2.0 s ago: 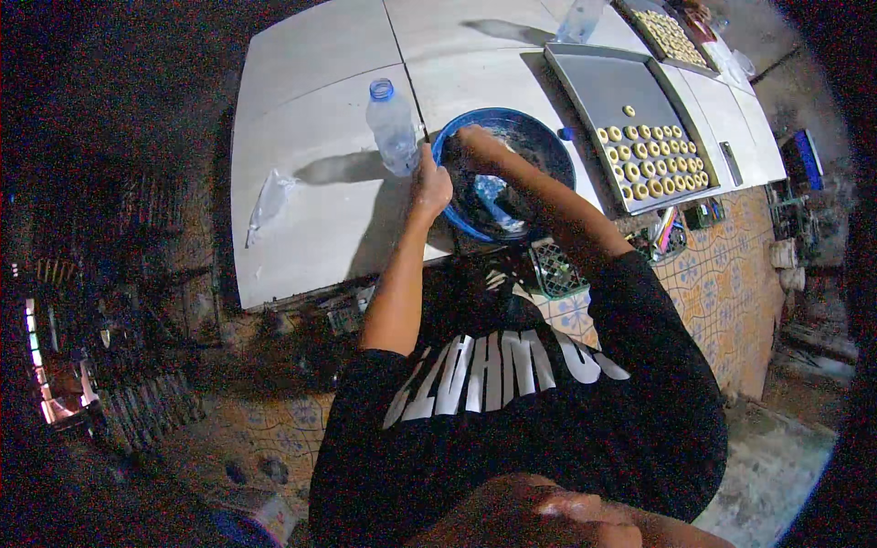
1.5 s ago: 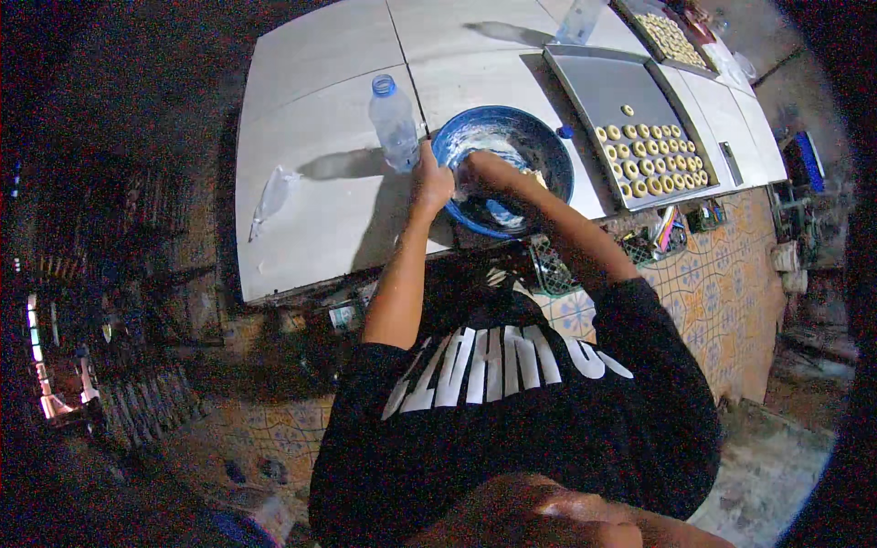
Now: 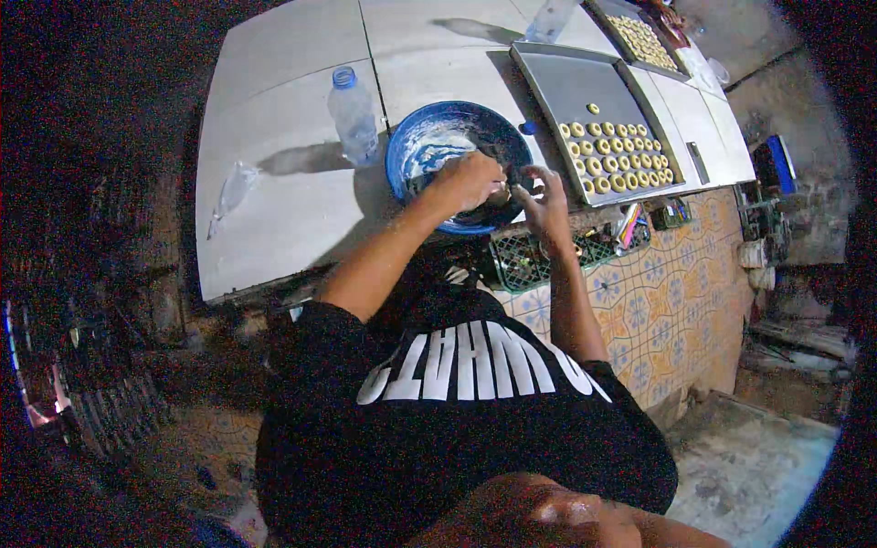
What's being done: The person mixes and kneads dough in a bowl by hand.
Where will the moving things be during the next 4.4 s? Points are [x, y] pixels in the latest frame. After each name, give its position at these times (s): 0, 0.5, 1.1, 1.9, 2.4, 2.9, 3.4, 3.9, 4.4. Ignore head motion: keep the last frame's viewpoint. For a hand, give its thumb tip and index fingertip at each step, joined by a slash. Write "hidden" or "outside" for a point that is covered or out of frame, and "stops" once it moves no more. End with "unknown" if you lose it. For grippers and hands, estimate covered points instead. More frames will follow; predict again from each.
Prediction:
lump of pale dough: [499, 189] [495, 185] [487, 183] [463, 148] [461, 174] [464, 145] [491, 164] [477, 138] [503, 178]
left hand: [495, 189]/[499, 180] [493, 193]/[489, 184] [481, 204]/[485, 170] [458, 113]/[465, 123] [461, 203]/[467, 153] [477, 142]/[463, 141] [480, 177]/[491, 160] [484, 149]/[467, 128] [516, 176]/[510, 155]
right hand: [518, 189]/[528, 168] [511, 204]/[521, 178] [510, 204]/[517, 185] [523, 189]/[525, 181] [509, 199]/[515, 174] [508, 208]/[518, 170] [508, 200]/[515, 170] [507, 168]/[523, 152] [526, 144]/[475, 142]

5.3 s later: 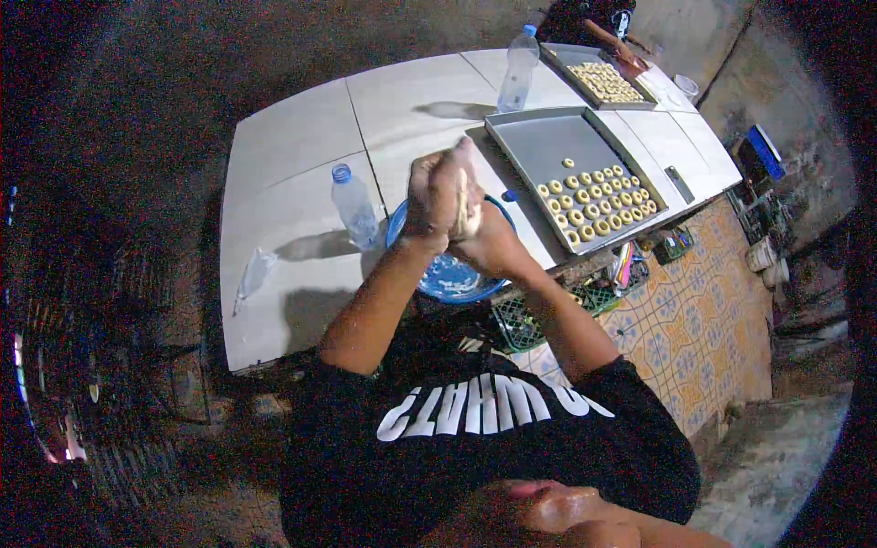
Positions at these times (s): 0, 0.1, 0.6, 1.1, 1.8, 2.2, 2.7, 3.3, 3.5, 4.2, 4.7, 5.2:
lump of pale dough: [463, 208] [455, 208] [447, 231] [457, 218] [427, 208] [433, 215] [421, 254] [445, 211] [430, 210] [421, 225] [447, 242] [446, 228]
left hand: [459, 142]/[463, 178] [438, 140]/[444, 168] [418, 187]/[422, 205] [480, 255]/[472, 246] [409, 202]/[424, 179] [431, 196]/[420, 172] [425, 210]/[440, 204] [454, 230]/[453, 201] [423, 212]/[429, 168] [374, 211]/[404, 184] [446, 212]/[472, 198] [457, 216]/[460, 204]
right hand: [441, 240]/[445, 213] [441, 233]/[447, 207] [468, 192]/[467, 170] [463, 190]/[441, 173] [438, 229]/[457, 214] [443, 242]/[455, 234] [479, 266]/[469, 241] [475, 190]/[469, 169] [459, 206]/[460, 188] [447, 264]/[451, 240] [505, 232]/[494, 212] [481, 190]/[471, 170]

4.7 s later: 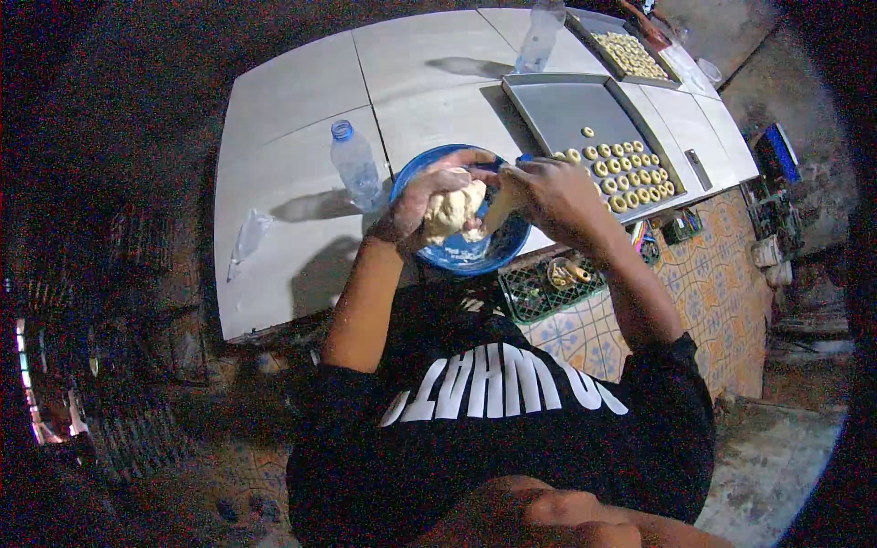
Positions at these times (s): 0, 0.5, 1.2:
lump of pale dough: [456, 210] [456, 195] [449, 168]
left hand: [458, 177]/[487, 162] [470, 183]/[473, 168] [427, 139]/[442, 131]
right hand: [521, 203]/[509, 179] [498, 155]/[488, 132] [472, 197]/[486, 180]

